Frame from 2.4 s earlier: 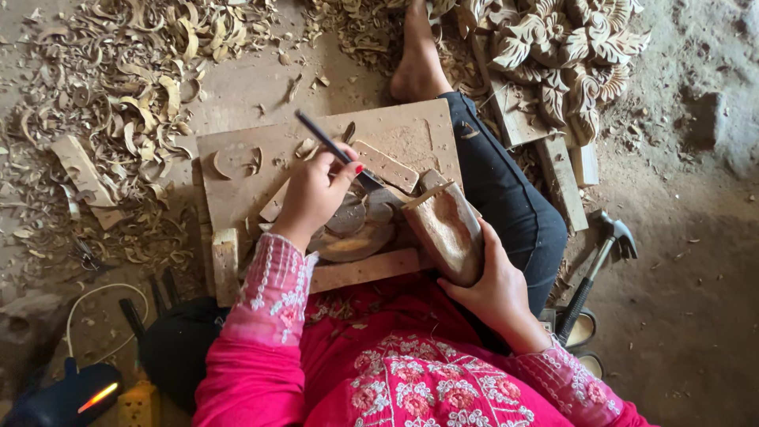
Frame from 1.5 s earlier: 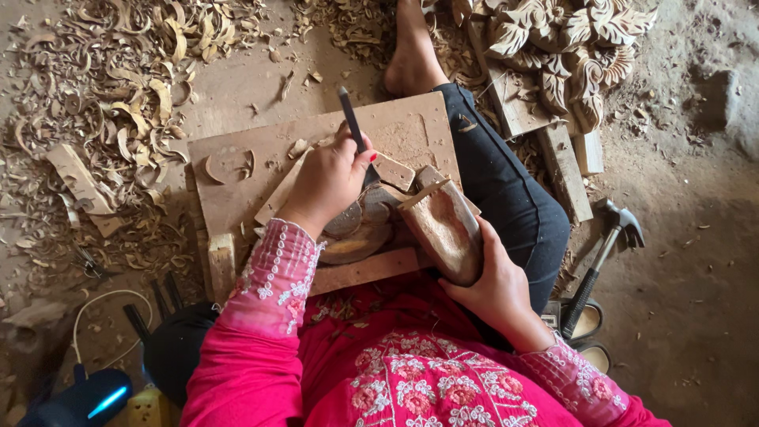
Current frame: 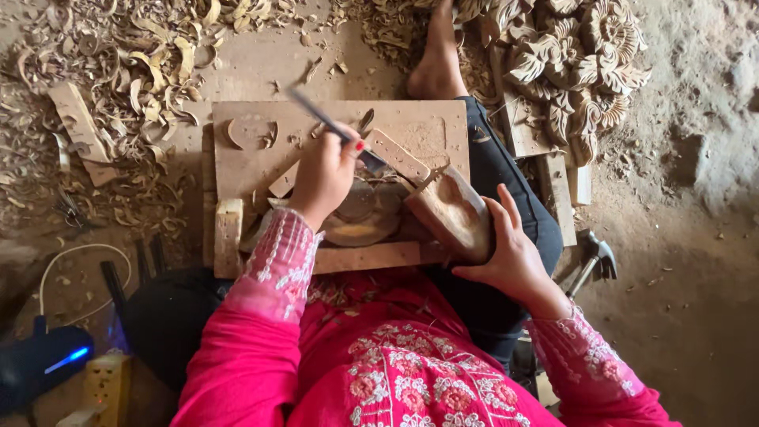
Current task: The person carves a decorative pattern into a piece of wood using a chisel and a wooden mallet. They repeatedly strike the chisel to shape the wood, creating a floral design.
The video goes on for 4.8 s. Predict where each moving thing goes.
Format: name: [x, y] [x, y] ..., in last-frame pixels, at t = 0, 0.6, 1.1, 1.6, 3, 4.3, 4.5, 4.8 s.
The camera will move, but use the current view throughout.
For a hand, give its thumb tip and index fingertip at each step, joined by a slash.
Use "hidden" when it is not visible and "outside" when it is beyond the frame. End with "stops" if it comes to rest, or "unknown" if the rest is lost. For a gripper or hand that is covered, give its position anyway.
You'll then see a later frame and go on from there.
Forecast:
metal carving chisel: [342, 133] [345, 134] [364, 149] [363, 142] [354, 246] [421, 176] [432, 178] [417, 167]
wooden block mallet: [452, 213] [456, 214] [458, 208] hidden [464, 211] [524, 198] [646, 234] [524, 168]
left hand: [357, 143]/[352, 139] [361, 143]/[355, 138] [380, 156]/[373, 153] [378, 154]/[371, 154] [368, 219]/[379, 229] [450, 165]/[444, 183] [459, 171]/[450, 188] [417, 152]/[421, 162]
right hand: [456, 272]/[486, 198] [461, 266]/[491, 196] [467, 252]/[499, 187] unknown

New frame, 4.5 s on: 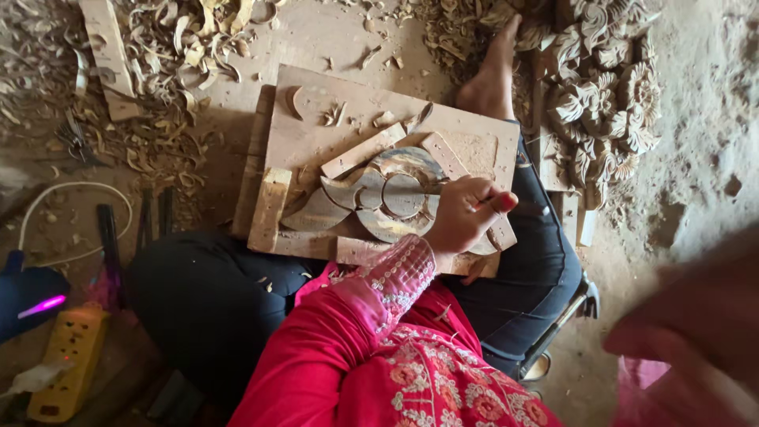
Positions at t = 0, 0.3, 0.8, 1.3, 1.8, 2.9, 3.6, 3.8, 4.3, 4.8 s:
metal carving chisel: [477, 196] [463, 180] [480, 249] [489, 233] [485, 222] [479, 203] [402, 135] [449, 195] [485, 228] [428, 148]
wooden block mallet: [700, 302] [585, 211] [572, 269] [616, 270] [630, 265] [678, 275] [592, 254] [579, 268] [646, 292] [589, 260]
left hand: [510, 197]/[489, 209] [470, 167]/[466, 176] [502, 265]/[488, 253] [526, 252]/[505, 241] [526, 235]/[504, 229] [507, 206]/[495, 210] [460, 167]/[458, 174] [474, 210]/[467, 211] [510, 243]/[488, 237] [421, 138]/[426, 154]
right hand: [533, 285]/[609, 209] [560, 293]/[643, 203] [546, 307]/[613, 256] [577, 320]/[666, 260] [589, 320]/[690, 259] [559, 317]/[673, 256] [555, 313]/[647, 244] [548, 316]/[629, 259] [559, 329]/[665, 273] [542, 313]/[629, 252]

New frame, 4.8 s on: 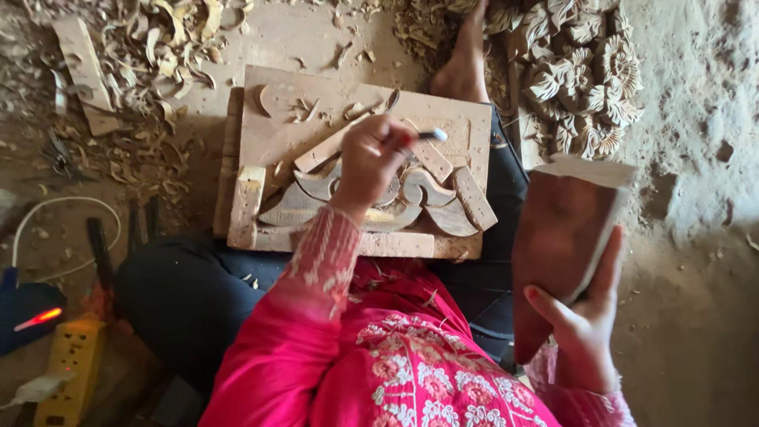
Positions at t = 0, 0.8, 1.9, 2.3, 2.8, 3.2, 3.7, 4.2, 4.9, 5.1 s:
metal carving chisel: [401, 141] [403, 161] [374, 129] [364, 118] [424, 126] [435, 123] [429, 132] [374, 145] [340, 115] [319, 99]
wooden block mallet: [569, 237] [463, 221] [484, 162] [523, 196] [522, 187] [596, 122] [537, 109] [545, 169] [531, 163] [506, 187]
left hand: [392, 132]/[401, 147] [406, 170]/[402, 162] [382, 168]/[385, 172] [382, 125]/[374, 124] [420, 142]/[413, 132] [428, 147]/[419, 130] [418, 148]/[413, 137] [384, 159]/[383, 157] [363, 125]/[366, 132] [345, 95]/[342, 99]
right hand: [527, 294]/[609, 226] [456, 274]/[499, 216] [503, 201]/[538, 156] [500, 249]/[567, 195] [501, 239]/[568, 187] [538, 175]/[628, 125] [520, 172]/[587, 107] [521, 231]/[591, 174] [511, 218]/[574, 169] [489, 242]/[552, 187]

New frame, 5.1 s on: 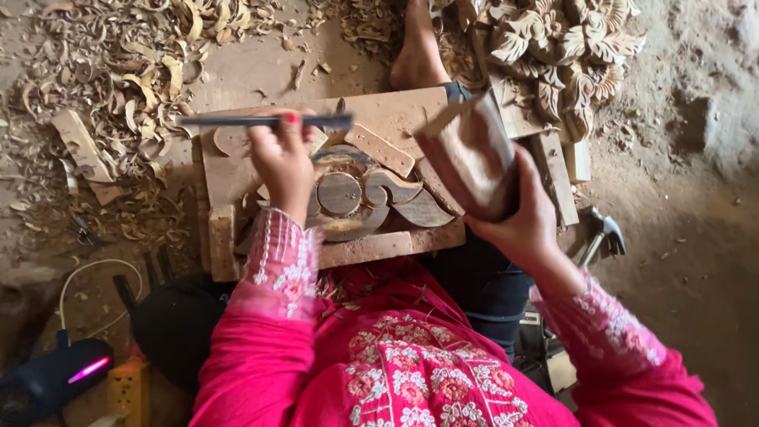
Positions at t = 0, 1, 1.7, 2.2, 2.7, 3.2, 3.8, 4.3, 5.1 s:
metal carving chisel: [268, 121] [406, 121] [293, 156] [306, 185] [321, 182] [338, 184] [378, 206] [253, 163] [329, 201]
wooden block mallet: [472, 158] [521, 62] [487, 160] [458, 203] [456, 202] [456, 203] [452, 294] [424, 262] [472, 219]
left hand: [291, 111]/[292, 114] [396, 136]/[397, 125] [315, 159]/[311, 156] [330, 174]/[325, 168] [340, 175]/[336, 174] [354, 180]/[348, 173] [377, 198]/[377, 192] [268, 152]/[263, 150] [342, 200]/[342, 195]
right hand: [469, 217]/[519, 146] [504, 132]/[564, 55] [483, 219]/[529, 147] [465, 253]/[491, 185] [464, 253]/[490, 185] [464, 254]/[490, 185] [464, 297]/[476, 255] [448, 310]/[451, 245] [466, 267]/[510, 201]

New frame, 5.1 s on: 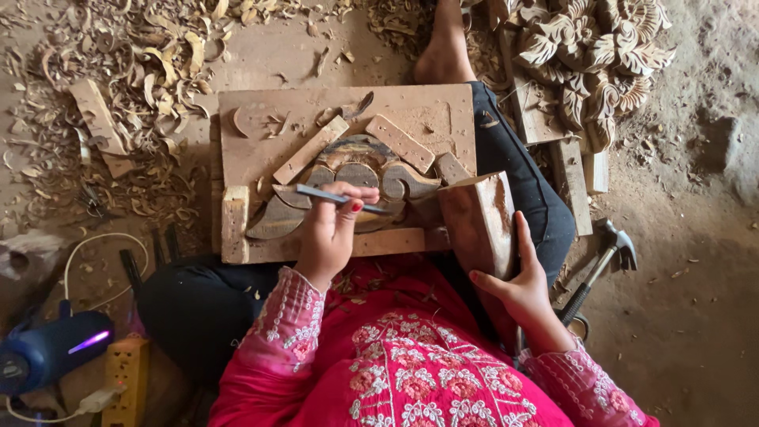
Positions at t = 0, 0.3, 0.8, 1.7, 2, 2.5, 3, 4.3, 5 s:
metal carving chisel: [343, 200] [320, 197] [337, 151] [340, 137] [354, 140] [353, 133] [359, 130] hidden [441, 203]
wooden block mallet: [482, 228] [480, 222] [462, 220] [469, 210] [456, 41] [334, 17] hidden [481, 202] [532, 194]
left hand: [356, 200]/[356, 195] [336, 195]/[329, 191] [355, 156]/[347, 151] [366, 139]/[356, 138] [373, 144]/[366, 145] [374, 140]/[367, 142] [374, 143]/[369, 144] [438, 166]/[435, 160] [456, 205]/[452, 210]
right hand: [473, 276]/[521, 212] [474, 274]/[522, 207] [462, 270]/[506, 202] [469, 256]/[509, 196] [444, 102]/[479, 26] [381, 54]/[377, 19] unknown

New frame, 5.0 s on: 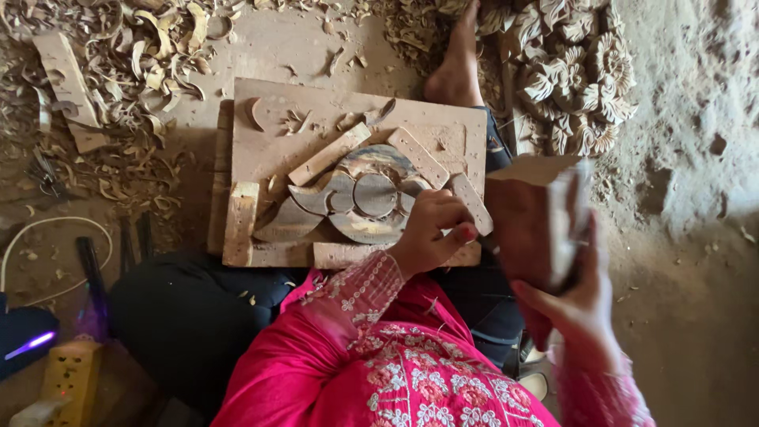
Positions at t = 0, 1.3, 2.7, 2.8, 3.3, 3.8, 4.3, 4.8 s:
metal carving chisel: [457, 225] [449, 192] [445, 191] [451, 195] [449, 211] [339, 214] [341, 241] [344, 233]
wooden block mallet: [537, 225] [645, 293] [624, 249] [574, 263] [575, 235] [487, 224] stops
left hand: [476, 231]/[463, 232] [478, 204]/[471, 208] [467, 194]/[465, 203] [470, 199]/[465, 205] [489, 288]/[471, 260] [361, 214]/[359, 208] [356, 234]/[346, 230] [361, 227]/[349, 223]
right hand: [519, 288]/[595, 216] [533, 308]/[615, 220] [516, 291]/[563, 238] [511, 287]/[558, 242] [545, 286]/[623, 222] [479, 276]/[532, 215] [468, 273]/[519, 220] [471, 275]/[520, 222]

